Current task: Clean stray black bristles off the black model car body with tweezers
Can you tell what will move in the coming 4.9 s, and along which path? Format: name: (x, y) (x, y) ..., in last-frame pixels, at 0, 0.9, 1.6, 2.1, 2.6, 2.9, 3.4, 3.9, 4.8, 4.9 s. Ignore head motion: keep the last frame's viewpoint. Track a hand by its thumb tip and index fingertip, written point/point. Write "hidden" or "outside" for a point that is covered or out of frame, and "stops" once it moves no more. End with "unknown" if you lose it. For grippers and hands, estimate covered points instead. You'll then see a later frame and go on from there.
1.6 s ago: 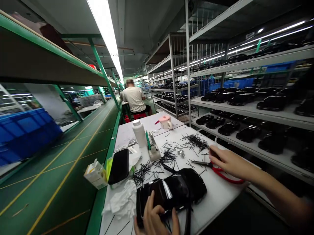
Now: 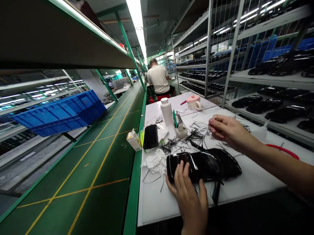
black model car body: (203, 166) (199, 165) (202, 166) (203, 168) (205, 169) (194, 167) (188, 166) (188, 169) (199, 163) (199, 163)
black tweezers: (233, 142) (233, 142) (233, 142) (233, 142) (233, 142) (233, 142) (236, 142) (236, 136) (237, 149) (236, 149)
left hand: (194, 179)/(189, 165) (195, 182)/(188, 166) (187, 181)/(179, 169) unknown
right hand: (208, 119)/(213, 127) (217, 165)/(220, 171) (183, 114)/(186, 118) (199, 145)/(195, 139) (262, 199)/(243, 193) (251, 200)/(235, 199) (246, 147)/(248, 149) (251, 141)/(248, 145) (226, 151)/(217, 150) (226, 151)/(217, 151)

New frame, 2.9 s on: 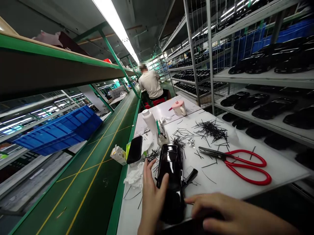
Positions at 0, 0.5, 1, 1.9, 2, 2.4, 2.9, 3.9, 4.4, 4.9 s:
black model car body: (171, 183) (168, 181) (162, 186) (166, 183) (165, 184) (165, 185) (164, 186) (171, 174) (171, 182) (168, 184)
black tweezers: (212, 151) (211, 152) (210, 147) (191, 171) (189, 171) (189, 157) (186, 162) (182, 175) (197, 163) (197, 156)
left hand: (165, 174)/(156, 162) (171, 213)/(152, 193) (164, 208)/(138, 192) (176, 201)/(149, 182) (176, 202)/(150, 182) (175, 205)/(151, 186) (166, 209)/(144, 192) (171, 184)/(175, 170) (178, 175)/(182, 172) (178, 171)/(177, 165)
right hand: (202, 225)/(193, 221) (220, 157)/(223, 158) (223, 151)/(223, 155) (189, 170)/(182, 169) (188, 169)/(182, 170) (187, 162)/(184, 163) (185, 167)/(184, 168) (189, 181)/(187, 180) (205, 163)/(205, 164) (207, 161)/(211, 163)

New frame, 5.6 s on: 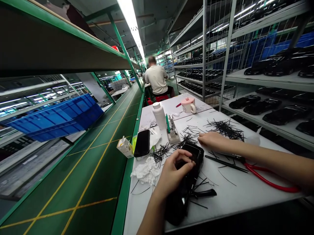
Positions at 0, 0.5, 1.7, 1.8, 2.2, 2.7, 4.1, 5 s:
left hand: (195, 164)/(191, 158) (198, 164)/(193, 159) (200, 166)/(195, 163) (200, 165)/(195, 162) (201, 166)/(195, 162) (200, 166)/(195, 164) (203, 170)/(197, 162) (196, 172)/(195, 167)
right hand: (203, 142)/(204, 146) (199, 155)/(202, 160) (199, 164)/(201, 166) (199, 165)/(201, 166) (198, 164)/(201, 166) (198, 165)/(201, 167) (203, 161)/(204, 166) (202, 175)/(196, 170)

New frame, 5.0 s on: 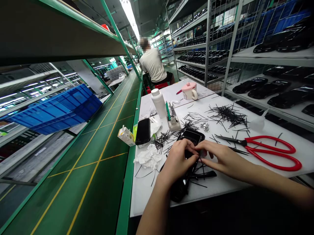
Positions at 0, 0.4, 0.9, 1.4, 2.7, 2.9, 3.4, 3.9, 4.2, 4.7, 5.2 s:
red-handled scissors: (264, 149) (264, 149) (264, 149) (264, 149) (264, 149) (264, 149) (264, 149) (264, 149) (264, 149) (264, 140) (243, 163)
left hand: (196, 157)/(195, 151) (194, 156)/(195, 151) (193, 157)/(195, 152) (191, 158)/(194, 148) (184, 144)/(185, 140) (185, 144)/(187, 142) (202, 162)/(206, 159) (203, 160)/(198, 157) (198, 154)/(191, 153) (193, 149)/(187, 151) (194, 150)/(187, 151)
right hand: (202, 159)/(196, 154) (204, 155)/(200, 157) (204, 163)/(203, 166) (200, 165)/(198, 170) (199, 171)/(194, 172) (199, 171)/(193, 172) (209, 161)/(207, 166) (207, 157)/(204, 162) (238, 146)/(230, 137) (264, 147)/(257, 127) (239, 171)/(228, 153)

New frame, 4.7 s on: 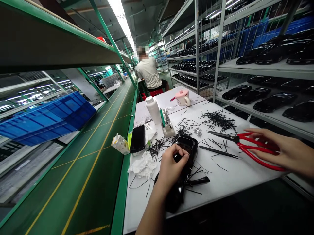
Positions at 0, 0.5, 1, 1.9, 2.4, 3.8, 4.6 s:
red-handled scissors: (248, 145) (232, 167) (229, 170) (229, 173) (237, 162) (243, 148) (243, 148)
small translucent glue bottle: (243, 127) (243, 127) (243, 127) (243, 127) (243, 127) (202, 157) (200, 157)
right hand: (251, 150)/(244, 132) (231, 176)/(220, 158) (231, 177)/(219, 160) (228, 178)/(217, 162) (237, 163)/(229, 150) (190, 156)/(197, 165) (188, 157)/(195, 164)

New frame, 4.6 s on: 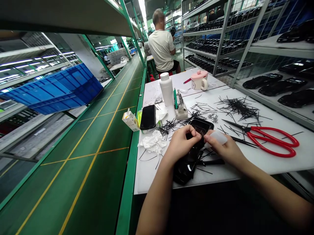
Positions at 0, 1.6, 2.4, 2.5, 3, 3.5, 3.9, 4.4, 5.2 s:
black tweezers: (240, 141) (240, 141) (266, 125) (247, 132) (243, 129) (243, 129) (242, 131) (227, 141) (225, 141)
small translucent glue bottle: (218, 138) hidden (273, 114) stops
left hand: (201, 137)/(194, 138) (202, 136)/(195, 138) (205, 137)/(197, 139) (205, 138)/(198, 139) (206, 139)/(199, 140) (206, 140)/(198, 140) (205, 137)/(197, 138) (195, 128)/(190, 127) (197, 129)/(195, 128)

